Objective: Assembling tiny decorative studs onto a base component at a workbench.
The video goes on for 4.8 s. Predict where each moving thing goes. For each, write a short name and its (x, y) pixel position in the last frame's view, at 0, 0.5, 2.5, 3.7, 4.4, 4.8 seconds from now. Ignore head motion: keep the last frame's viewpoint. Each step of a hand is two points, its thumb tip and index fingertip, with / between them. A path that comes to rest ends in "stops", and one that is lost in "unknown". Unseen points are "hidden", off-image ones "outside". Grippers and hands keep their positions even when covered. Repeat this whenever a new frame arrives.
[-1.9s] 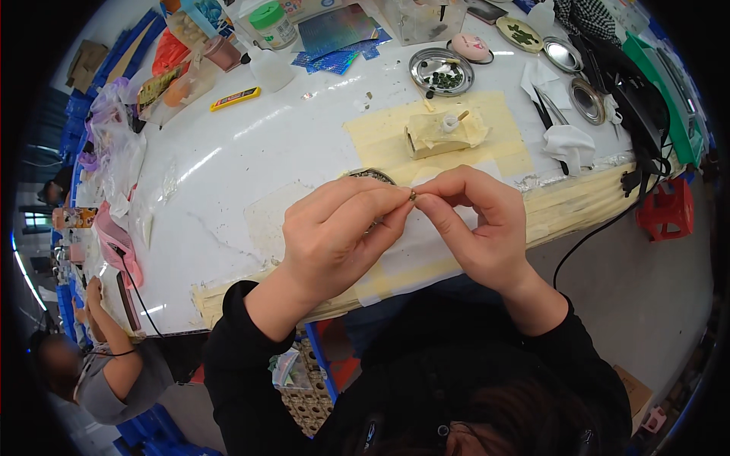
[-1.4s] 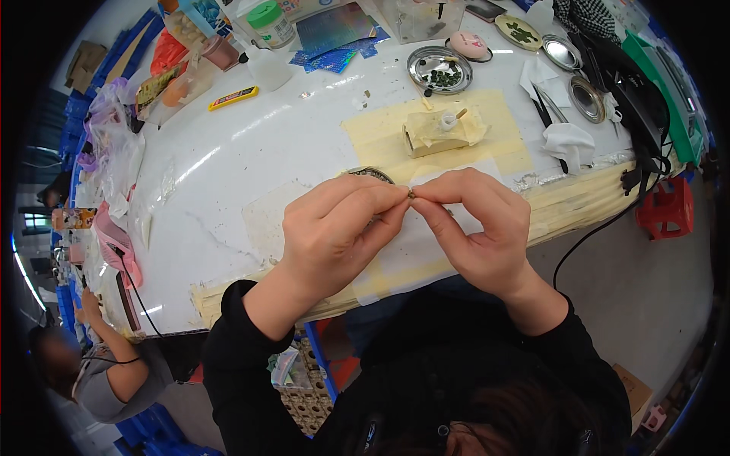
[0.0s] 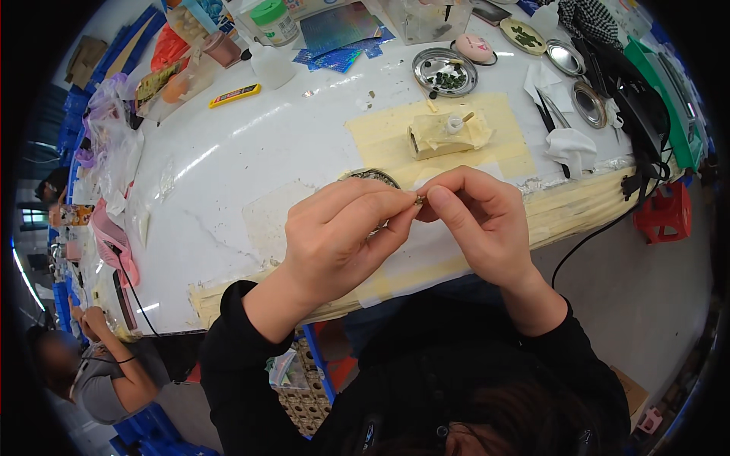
tiny metal stud with green stone: (420, 199) (411, 190) (414, 195) (408, 190) (415, 195) (418, 199)
thin wooden glue applicator stick: (467, 117) (464, 117) (440, 179) (461, 112) stops
left hand: (402, 206)/(406, 195) (398, 198)/(400, 193) (402, 205)/(402, 196) (392, 196)/(394, 186) (398, 200)/(400, 190) (403, 204)/(405, 191)
right hand: (429, 197)/(422, 197) (473, 121)/(477, 111) (462, 163)/(452, 160) (421, 198)/(426, 188) (420, 201)/(423, 197) (421, 206)/(426, 201)

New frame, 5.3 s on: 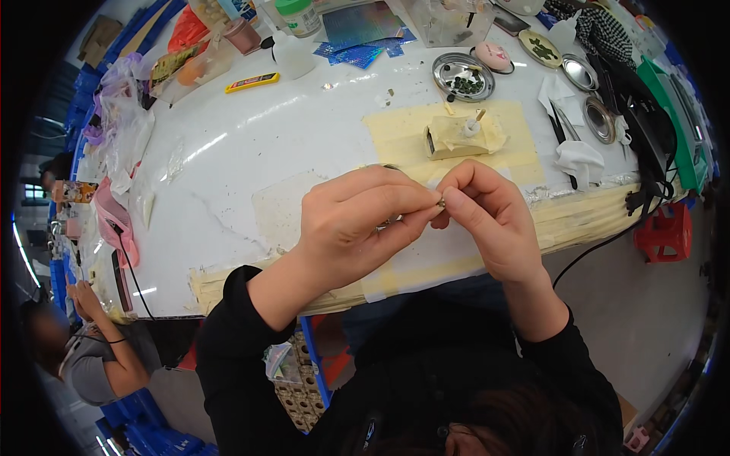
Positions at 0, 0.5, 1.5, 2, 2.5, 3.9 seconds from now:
tiny metal stud with green stone: (441, 203) (440, 198) (437, 193) (443, 203) (429, 190) (430, 194)
left hand: (422, 211)/(429, 196) (423, 208)/(430, 197) (415, 206)/(425, 191) (422, 211)/(431, 199) (410, 198)/(417, 189) (415, 200)/(421, 190)
right hand: (447, 196)/(441, 198) (444, 201)/(445, 193) (437, 206)/(442, 190) (451, 196)/(450, 175) (443, 206)/(447, 183) (448, 199)/(451, 178)

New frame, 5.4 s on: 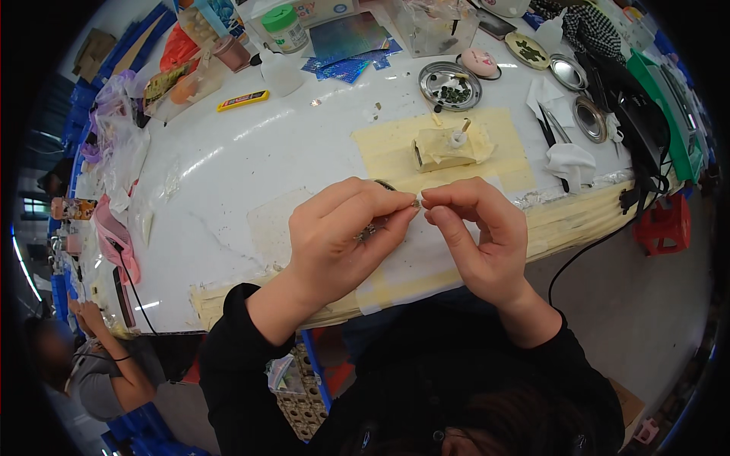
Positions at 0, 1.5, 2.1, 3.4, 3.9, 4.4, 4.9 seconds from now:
tiny metal stud with green stone: (416, 203) (421, 208) (421, 208) (422, 211) (425, 216) (413, 203) (412, 197)
left hand: (406, 211)/(407, 201) (403, 219)/(409, 204) (403, 215)/(409, 200) (408, 215)/(417, 200) (408, 226)/(414, 212) (400, 213)/(404, 199) (399, 209)/(400, 195)
right hand: (432, 212)/(429, 196) (440, 210)/(429, 206) (434, 215)/(431, 207) (433, 211)/(435, 209) (431, 215)/(438, 215) (481, 151)/(486, 148) (474, 130)/(482, 123)

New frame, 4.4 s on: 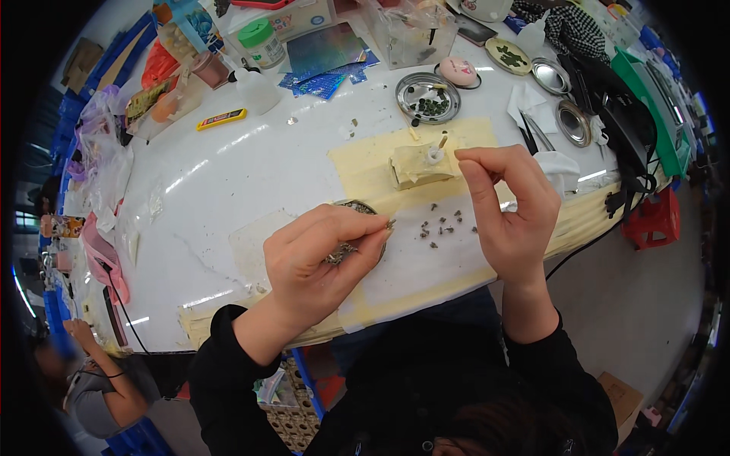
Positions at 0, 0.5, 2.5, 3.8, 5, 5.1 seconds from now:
tiny metal stud with green stone: (390, 223) (388, 218) (396, 226) (392, 227) (400, 236) (401, 239)
thin wooden glue applicator stick: (441, 142) (440, 142) (417, 215) (446, 149) stops
right hand: (459, 167)/(464, 163) (452, 144)/(461, 137) (450, 193)/(441, 192) (399, 234)/(407, 226) (407, 230)/(406, 231) (408, 231)/(403, 235)

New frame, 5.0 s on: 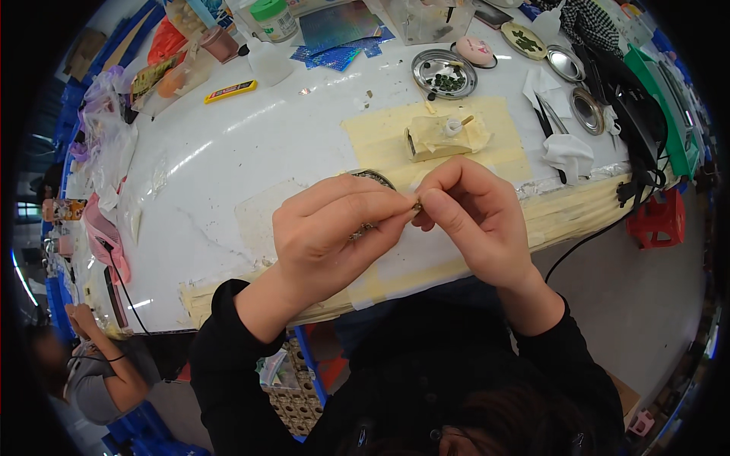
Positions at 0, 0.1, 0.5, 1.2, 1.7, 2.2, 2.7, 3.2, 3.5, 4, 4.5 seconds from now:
tiny metal stud with green stone: (417, 206) (419, 209) (406, 193) (406, 194) (413, 198) (407, 195) (411, 201) (412, 202) (409, 205) (410, 199) (415, 206)
right hand: (425, 200)/(423, 202) (426, 201)/(421, 206) (411, 196)/(422, 193) (414, 200)/(422, 193) (419, 196)/(417, 196) (413, 199)/(424, 196) (416, 198)/(421, 197) (415, 198)/(427, 198) (415, 204)/(417, 200) (412, 200)/(422, 195) (422, 189)/(417, 176)

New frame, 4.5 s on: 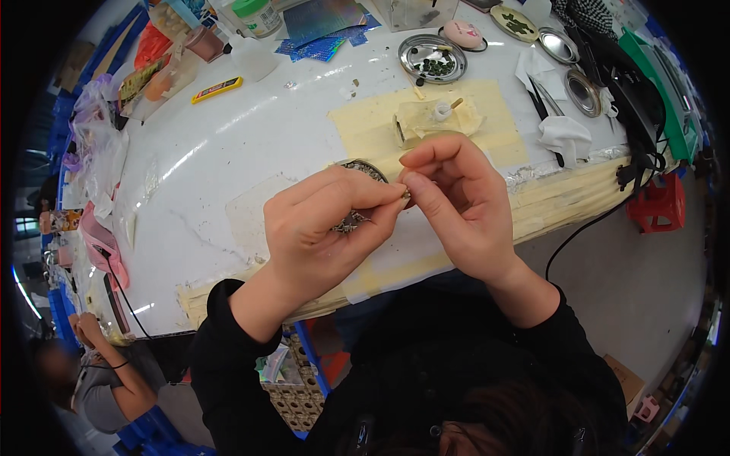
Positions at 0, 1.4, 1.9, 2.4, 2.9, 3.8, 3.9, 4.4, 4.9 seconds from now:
right hand: (412, 176)/(407, 163) (396, 208)/(400, 171) (408, 191)/(406, 162) (405, 194)/(405, 170) (413, 189)/(413, 159) (418, 185)/(409, 151) (417, 187)/(415, 152) (414, 192)/(416, 155) (419, 186)/(416, 155)

